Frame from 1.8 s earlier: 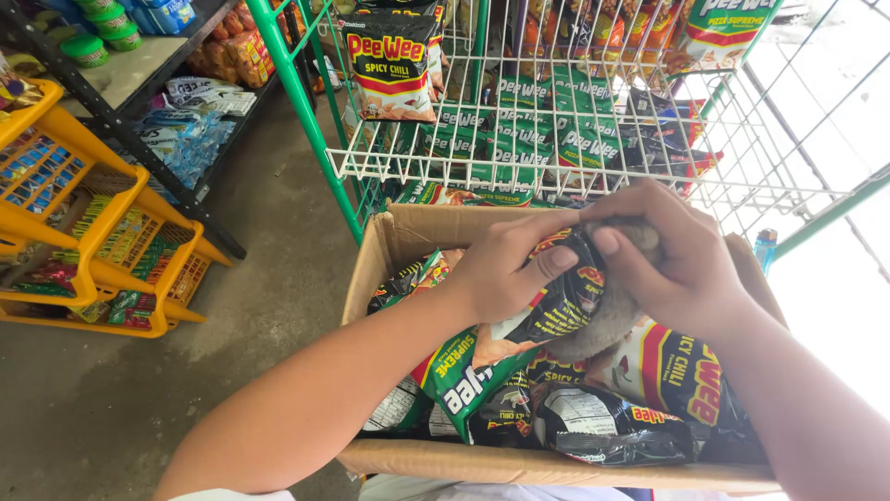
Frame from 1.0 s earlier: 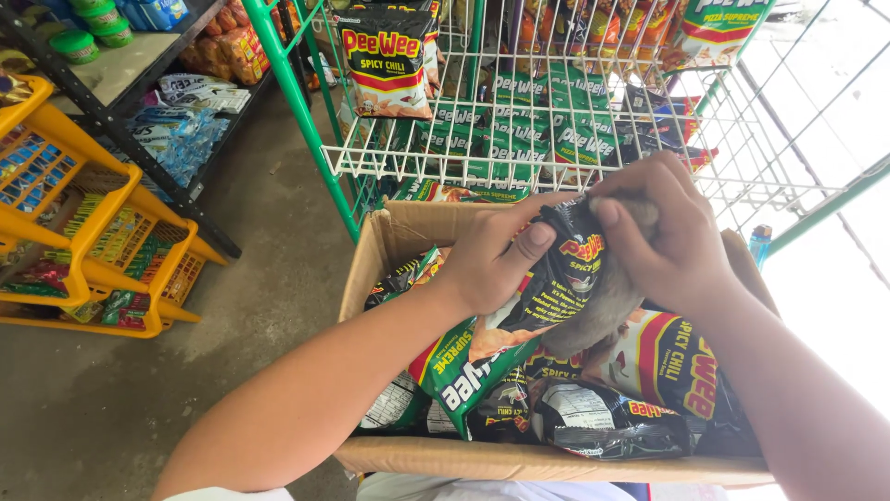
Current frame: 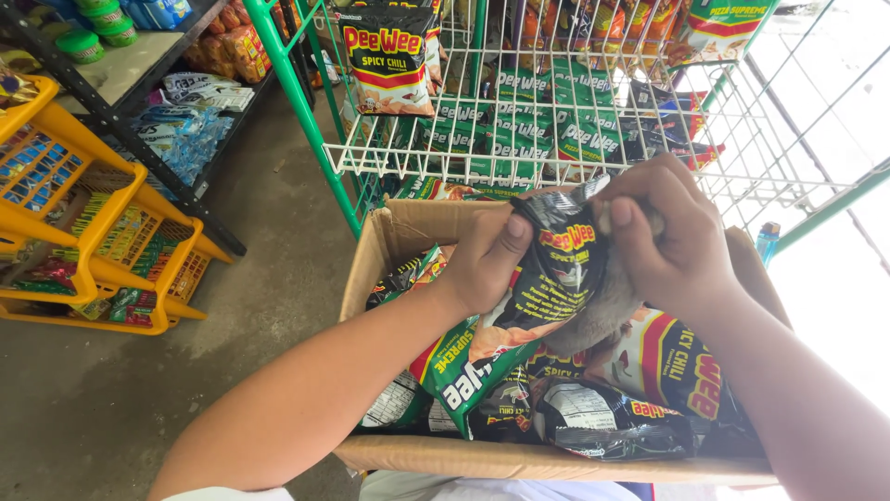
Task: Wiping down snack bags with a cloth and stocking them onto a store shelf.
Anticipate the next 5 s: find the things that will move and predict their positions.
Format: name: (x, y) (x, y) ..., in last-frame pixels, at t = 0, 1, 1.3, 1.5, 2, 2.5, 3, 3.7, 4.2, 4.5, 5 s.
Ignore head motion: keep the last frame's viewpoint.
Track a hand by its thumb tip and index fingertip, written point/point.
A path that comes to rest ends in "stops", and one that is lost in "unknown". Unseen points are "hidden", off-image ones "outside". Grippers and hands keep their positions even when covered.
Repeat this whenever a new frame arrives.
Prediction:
black PeeWee Spicy Chili snack bag: (551, 267) (542, 283) (563, 271) (542, 292) (553, 267) (535, 270) (534, 230) (577, 221) (624, 224) (537, 262) (549, 263)
gray wiping cloth: (609, 292) (596, 306) (611, 300) (597, 319) (605, 313) (623, 302) (598, 324) (657, 261) (520, 273) (589, 282) (603, 284)
left hand: (519, 223)/(530, 249) (539, 226)/(563, 220) (569, 285)/(585, 189) (587, 297)/(593, 213) (521, 229)/(551, 261) (483, 219)/(522, 219) (449, 178)/(515, 105) (595, 245)/(567, 194) (543, 273)/(522, 248) (576, 274)/(545, 252) (583, 283)/(550, 260)
right hand: (616, 204)/(610, 201) (598, 228)/(591, 227) (615, 187)/(610, 178) (591, 254)/(592, 242) (630, 228)/(633, 202) (656, 178)/(644, 160) (541, 317)/(556, 177) (633, 229)/(632, 124) (496, 299)/(493, 227) (585, 226)/(590, 187) (607, 228)/(607, 191)

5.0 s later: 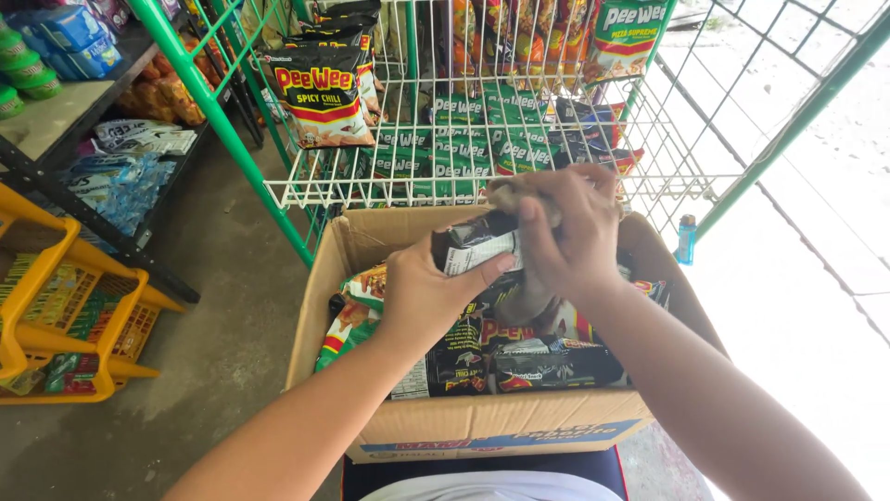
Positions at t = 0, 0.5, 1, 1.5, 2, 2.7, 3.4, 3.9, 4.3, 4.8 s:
black PeeWee Spicy Chili snack bag: (484, 248) (492, 244) (494, 245) (476, 211) (492, 212) (528, 252) (502, 249) (492, 271) (506, 260) (488, 198)
gray wiping cloth: (528, 257) (561, 230) (553, 274) (532, 303) (547, 298) (585, 272) (534, 277) (539, 277) (560, 279) (559, 272)
left hand: (513, 260)/(486, 246) (512, 259)/(483, 215) (501, 250)/(488, 212) (459, 221)/(445, 199) (456, 226)/(451, 205) (516, 289)/(512, 232) (501, 255)/(500, 235) (508, 280)/(506, 258) (488, 281)/(516, 272) (460, 266)/(453, 203)
right hand: (523, 210)/(521, 181) (621, 142)/(592, 131) (600, 145)/(545, 159) (536, 169)/(531, 159) (584, 154)/(561, 163) (615, 134)/(595, 134) (547, 200)/(549, 158) (531, 253)/(529, 199) (547, 185)/(535, 170) (566, 179)/(551, 165)

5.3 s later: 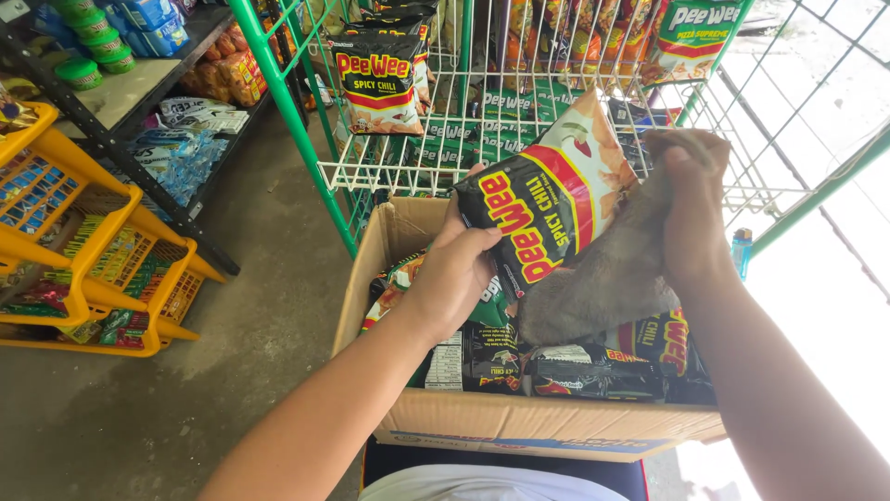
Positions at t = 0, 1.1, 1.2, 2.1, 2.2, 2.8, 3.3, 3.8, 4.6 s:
black PeeWee Spicy Chili snack bag: (545, 195) (532, 273) (531, 274) (542, 247) (543, 251) (527, 241) (530, 251) (529, 225) (571, 286)
gray wiping cloth: (615, 264) (583, 280) (582, 280) (607, 275) (602, 283) (577, 280) (568, 286) (591, 267) (614, 241)
left hand: (494, 244)/(489, 165) (523, 232)/(529, 191) (534, 238)/(528, 203) (515, 225)/(526, 225) (518, 227)/(528, 230) (492, 213)/(506, 211) (496, 222)/(511, 216) (456, 206)/(468, 203) (596, 334)/(566, 234)
right hand: (680, 161)/(655, 141) (561, 231)/(570, 183) (566, 230)/(573, 183) (492, 311)/(487, 303) (481, 327)/(476, 320) (604, 209)/(596, 171) (581, 209)/(573, 174) (647, 168)/(639, 132) (607, 191)/(600, 174)

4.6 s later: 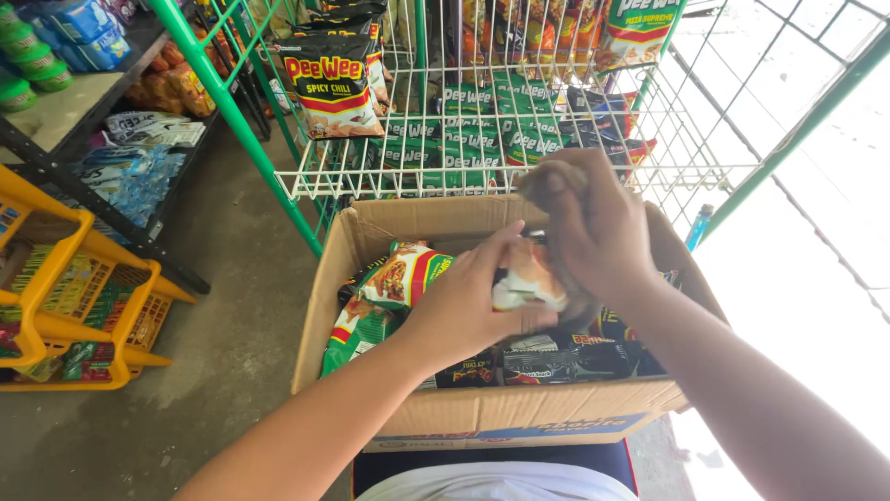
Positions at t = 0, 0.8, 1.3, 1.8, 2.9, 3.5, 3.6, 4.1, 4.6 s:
black PeeWee Spicy Chili snack bag: (528, 278) (501, 291) (511, 284) (512, 288) (524, 270) (473, 169) (504, 150) (478, 206) (309, 74)
gray wiping cloth: (563, 230) (539, 244) (583, 251) (568, 258) (614, 240) (539, 291) (557, 283) stops
left hand: (555, 324)/(521, 226) (524, 298)/(498, 261) (529, 307)/(511, 258) (532, 312)/(512, 260) (527, 283)/(510, 252) (459, 201)/(459, 189) (477, 216)/(463, 191) (474, 203)/(448, 181) (324, 108)/(297, 64)
right hand: (554, 180)/(547, 164) (507, 225)/(490, 215) (598, 144)/(561, 185) (565, 158)/(540, 171) (664, 132)/(615, 155) (523, 188)/(518, 179) (550, 168)/(548, 159) (502, 213)/(535, 149) (390, 115)/outside

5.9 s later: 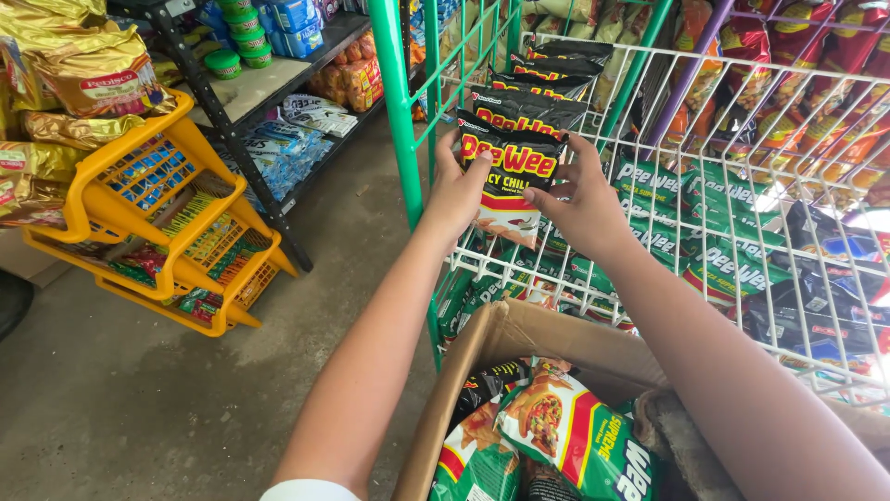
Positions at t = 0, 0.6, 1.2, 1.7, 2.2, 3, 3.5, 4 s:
black PeeWee Spicy Chili snack bag: (506, 178) (505, 187) (550, 310) stops
gray wiping cloth: (681, 445) (681, 445) (717, 462) outside outside outside outside outside
left hand: (491, 152)/(458, 132) (485, 165)/(429, 143) outside outside outside outside outside outside
right hand: (526, 195)/(566, 138) (589, 136)/(626, 87) outside outside unknown

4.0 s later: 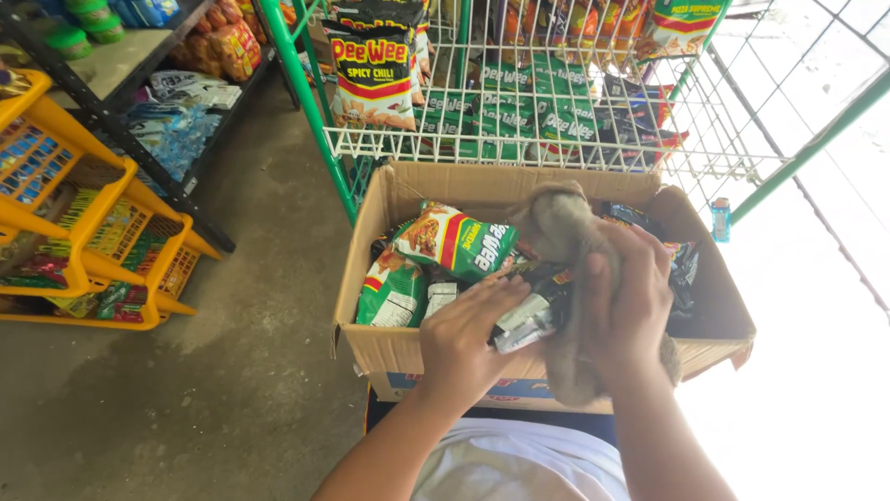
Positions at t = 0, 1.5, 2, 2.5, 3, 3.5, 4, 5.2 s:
gray wiping cloth: (570, 271) (549, 340) (563, 350) (581, 351) (573, 348) (571, 349) (557, 358) (553, 353)
black PeeWee Spicy Chili snack bag: (531, 313) (515, 325) (525, 311) (540, 298) (536, 294) (539, 297) (525, 310) (512, 320)
left hand: (548, 326)/(532, 290) (527, 317)/(515, 294) (543, 325)/(525, 286) (540, 325)/(520, 284) (540, 321)/(517, 281) (544, 326)/(524, 286) stops
right hand: (575, 266)/(589, 235) (554, 341)/(544, 279) (557, 300)/(569, 269) (577, 263)/(597, 252) (577, 257)/(587, 245) (583, 258)/(596, 252) (556, 285)/(575, 276) (532, 318)/(546, 283)

